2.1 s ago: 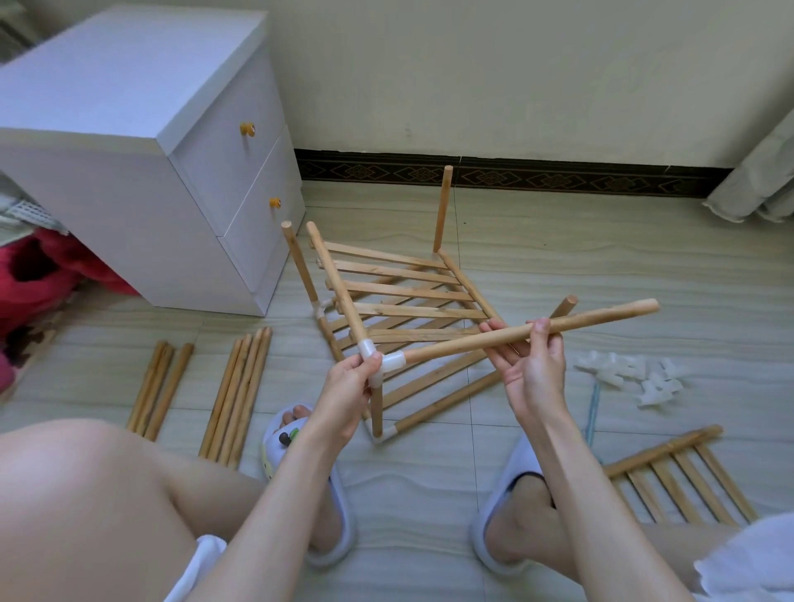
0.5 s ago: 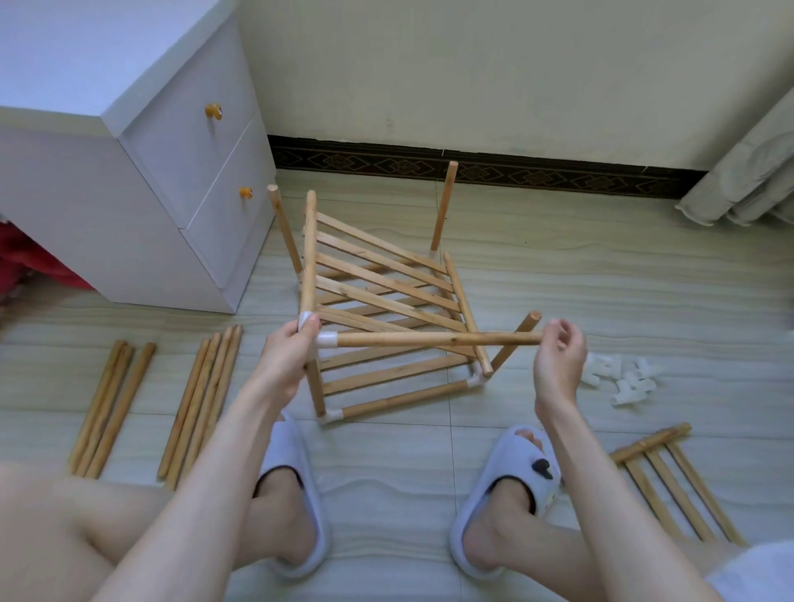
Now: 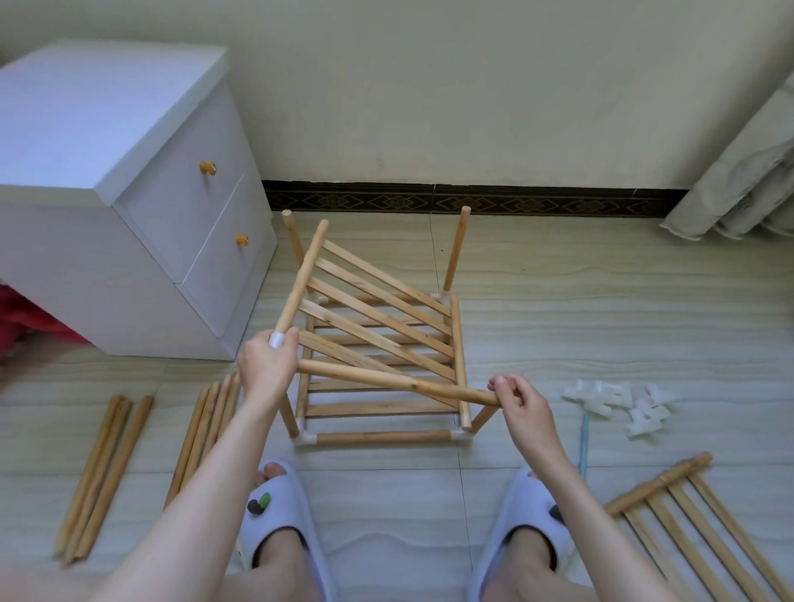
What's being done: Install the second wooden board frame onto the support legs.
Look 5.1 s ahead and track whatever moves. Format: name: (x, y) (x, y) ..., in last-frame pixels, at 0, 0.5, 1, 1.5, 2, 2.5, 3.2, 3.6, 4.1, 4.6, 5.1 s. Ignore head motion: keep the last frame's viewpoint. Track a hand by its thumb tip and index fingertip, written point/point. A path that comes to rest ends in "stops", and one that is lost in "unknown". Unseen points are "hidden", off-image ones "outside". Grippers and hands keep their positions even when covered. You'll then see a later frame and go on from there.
wooden slatted rack: (378, 333) (379, 331) (379, 332) (381, 327) (376, 321) (389, 316) (379, 318) stops
white plastic corner connector: (641, 425) (641, 425) (641, 425) (641, 425) (641, 420) (640, 416) (602, 386) (543, 332) (523, 322) (512, 317) (521, 327)
left hand: (290, 326)/(290, 340) (286, 321)/(278, 313) (400, 391)/(405, 368) (435, 402)/(437, 373) (497, 401)/(500, 381) (514, 361)/(506, 355) (515, 367)/(506, 359) (530, 328)/(543, 289) (504, 328)/(506, 311) (496, 313)/(494, 310) (523, 321)/(525, 301)
right hand: (496, 377)/(486, 386) (490, 390)/(486, 387) (502, 391)/(487, 409) (513, 388)/(515, 400) (625, 390)/(620, 390) (639, 425)/(656, 409) (592, 386)/(587, 386) (568, 321)/(552, 328) (555, 303)/(540, 306) (518, 318)/(516, 292) (515, 338)/(505, 304)

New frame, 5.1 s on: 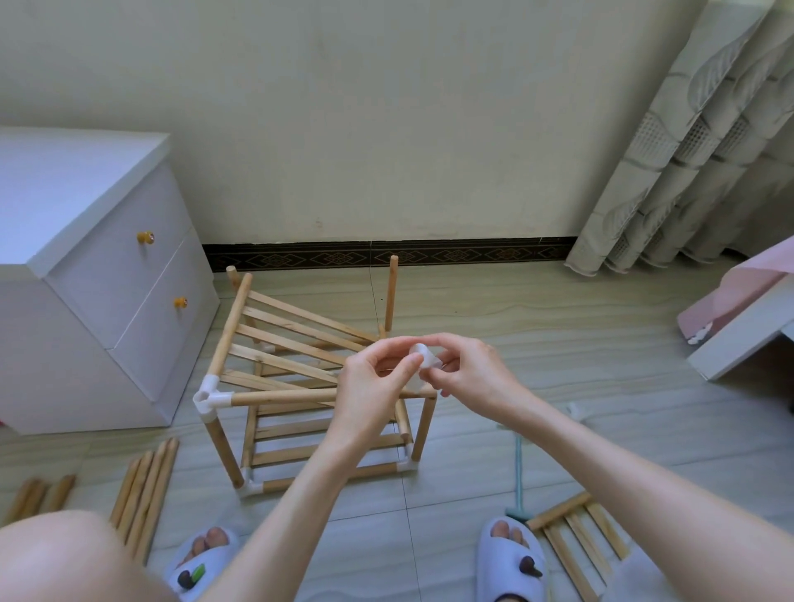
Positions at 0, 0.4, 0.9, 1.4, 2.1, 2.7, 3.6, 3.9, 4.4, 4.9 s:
wooden slatted rack: (310, 366) (310, 366) (310, 366) (310, 366) (311, 363) (308, 363) (296, 373) (292, 380) (288, 373) (286, 373)
white plastic corner connector: (424, 357) (419, 354) (424, 358) (444, 351) (450, 379) (430, 375) (378, 425) (362, 445) stops
left hand: (419, 351)/(421, 335) (419, 372)/(412, 325) (436, 376)/(427, 336) (428, 345)/(437, 339) (404, 383)/(410, 373) (405, 380)/(409, 365) (363, 420)/(367, 406) (354, 442)/(354, 421) (350, 449)/(350, 437) (348, 446)/(350, 445)
right hand: (420, 367)/(411, 340) (427, 360)/(420, 345) (430, 357)/(427, 366) (444, 363)/(442, 336) (450, 389)/(457, 362) (432, 387)/(436, 360) (377, 459)/(369, 445) (360, 469)/(349, 455) (364, 443)/(350, 459) (367, 441)/(351, 449)

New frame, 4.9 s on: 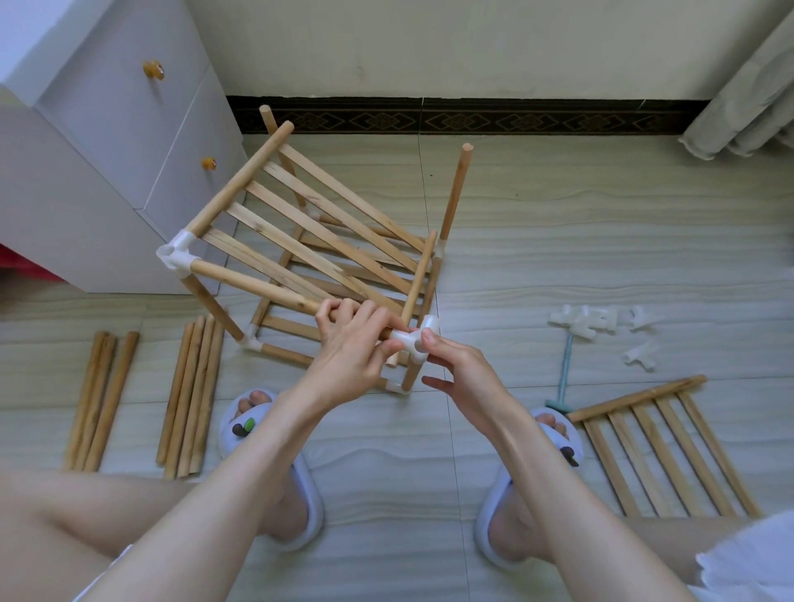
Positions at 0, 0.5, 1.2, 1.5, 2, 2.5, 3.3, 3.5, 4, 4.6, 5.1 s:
wooden slatted rack: (329, 248) (348, 260) (367, 258) (367, 256) (368, 255) (384, 250) (388, 244) (392, 247) (408, 247) (412, 251) (400, 240)
white plastic corner connector: (418, 339) (357, 371) (312, 358) (312, 352) (306, 352) (307, 347) (325, 340) (328, 345) (367, 360) (357, 358) (291, 308)
left hand: (401, 332)/(401, 331) (348, 320)/(356, 325) (297, 304)/(268, 260) (305, 325)/(267, 282) (296, 322)/(265, 279) (293, 317)/(264, 278) (308, 310)/(279, 277) (300, 293)/(332, 299) (322, 266)/(400, 295) (319, 266)/(387, 297) (297, 307)/(279, 296)
right hand: (421, 329)/(402, 334) (343, 373)/(334, 398) (332, 381)/(323, 357) (362, 356)/(355, 334) (356, 354)/(366, 342) (357, 351)/(375, 344) (347, 341)/(364, 335) (367, 342)/(380, 334) (414, 352)/(418, 341) (404, 350)/(409, 342) (342, 323)/(351, 309)

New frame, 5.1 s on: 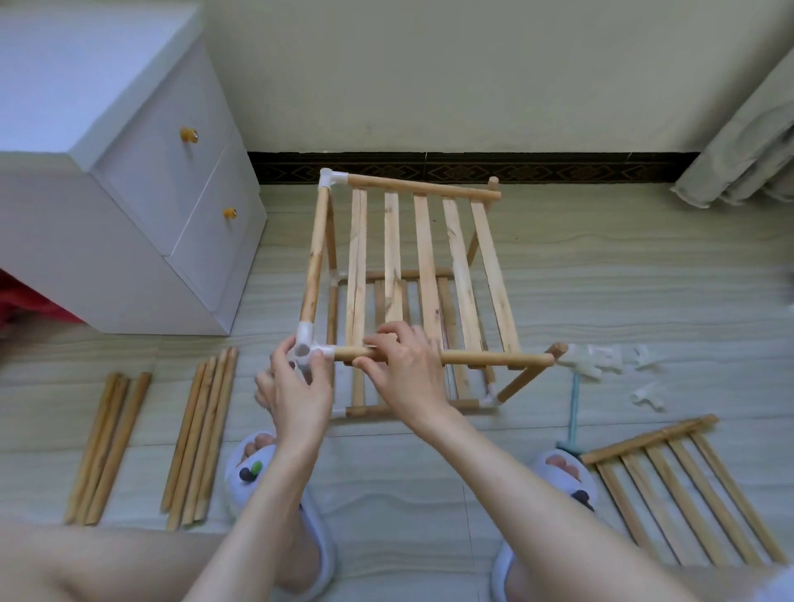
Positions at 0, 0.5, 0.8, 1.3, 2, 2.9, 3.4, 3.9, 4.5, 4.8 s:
wooden slatted rack: (409, 283) (410, 279) (411, 275) (416, 269) (417, 266) (409, 273) stops
white plastic corner connector: (306, 349) (288, 317) (286, 293) stops
white plastic corner connector: hidden (593, 364) (593, 364) (593, 364) (593, 353) (567, 295) (518, 323) (502, 341) (516, 327) (536, 327)
left hand: (313, 348)/(296, 338) (281, 312)/(285, 317) (281, 292)/(285, 299) (491, 378)/(504, 342) (537, 351)/(533, 345) (536, 325)/(541, 294) (511, 334)/(502, 314) (490, 330)/(510, 312) (504, 319)/(513, 280) (525, 338)/(527, 310)
right hand: (356, 363)/(364, 350) (529, 332)/(530, 322) (521, 341)/(516, 332) (555, 339)/(542, 341) (590, 371)/(592, 354) (583, 293)/(582, 297) (531, 320)/(534, 329) (509, 334)/(507, 313) (522, 335)/(518, 326) (545, 326)/(519, 324)

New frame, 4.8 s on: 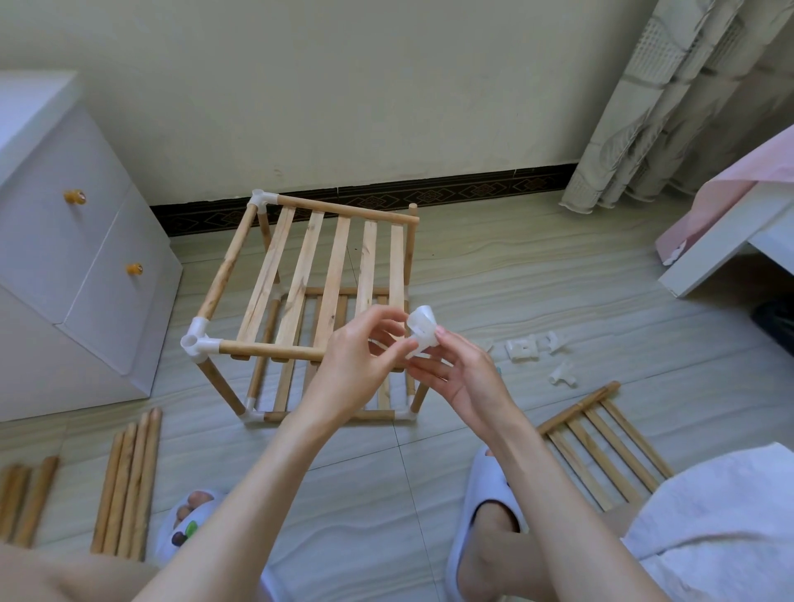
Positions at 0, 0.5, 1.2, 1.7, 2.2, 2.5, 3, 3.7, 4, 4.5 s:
wooden slatted rack: (325, 302) (325, 302) (326, 300) (319, 292) (321, 290) (318, 289) (323, 289) (319, 290) (321, 289) (344, 300)
white plastic corner connector: (422, 329) (425, 337) (454, 342) (446, 342) (439, 336) (434, 328) (436, 332) (426, 340) (426, 338) (380, 396)
left hand: (415, 340)/(412, 316) (415, 335)/(422, 318) (408, 356)/(410, 340) (391, 355)/(395, 341) (393, 351)/(396, 338) (399, 341)/(404, 330) (402, 339)/(408, 328) (402, 342)/(402, 334) (408, 342)/(405, 331) (390, 410)/(366, 379)
right hand: (433, 327)/(411, 329) (419, 351)/(416, 329) (457, 346)/(459, 338) (450, 343)/(452, 337) (441, 344)/(443, 336) (436, 338)/(436, 326) (444, 342)/(438, 331) (436, 329)/(437, 337) (435, 327)/(433, 333) (383, 391)/(386, 387)

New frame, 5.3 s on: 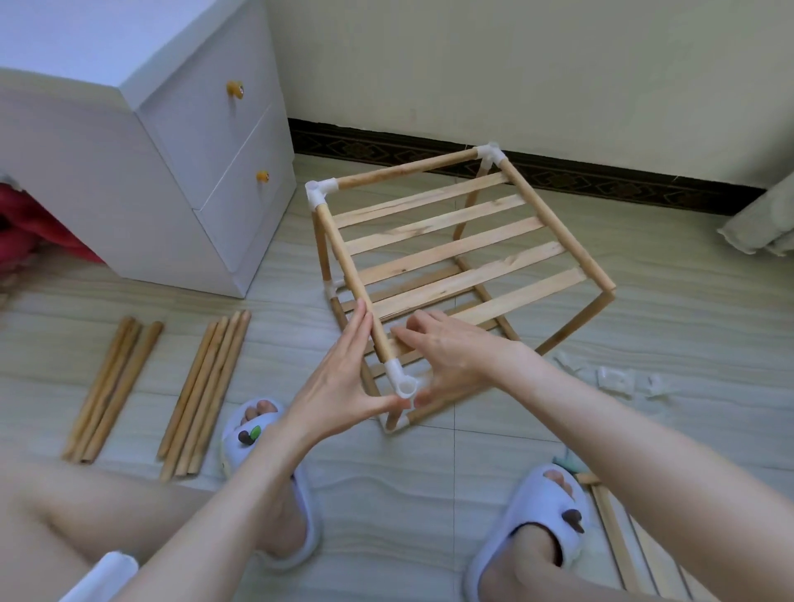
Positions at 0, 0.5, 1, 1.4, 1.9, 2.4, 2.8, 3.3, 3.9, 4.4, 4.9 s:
wooden slatted rack: (440, 267) (441, 268) (453, 271) (456, 272) (457, 276) (455, 274) (456, 275) (459, 279) (465, 259) stops
white plastic corner connector: (403, 382) (396, 380) (388, 376) (386, 376) (384, 376) (385, 375) (384, 375) (383, 371) (367, 329) (367, 316) (367, 316)
left hand: (416, 405)/(370, 299) (403, 394)/(373, 333) (385, 379)/(373, 330) (377, 331)/(379, 337) (378, 332)/(378, 334) (376, 352)/(374, 334) (383, 359)/(392, 374) (382, 355)/(397, 376) (360, 353)/(364, 321) (360, 435)/(362, 385) (437, 441)/(446, 403)
right hand: (407, 399)/(387, 320) (396, 402)/(382, 335) (387, 400)/(378, 322) (381, 390)/(379, 316) (381, 391)/(378, 317) (398, 386)/(393, 362) (393, 384)/(393, 367) (392, 379)/(390, 362) (379, 333)/(379, 314) (420, 410)/(433, 374) (563, 410)/(577, 393)

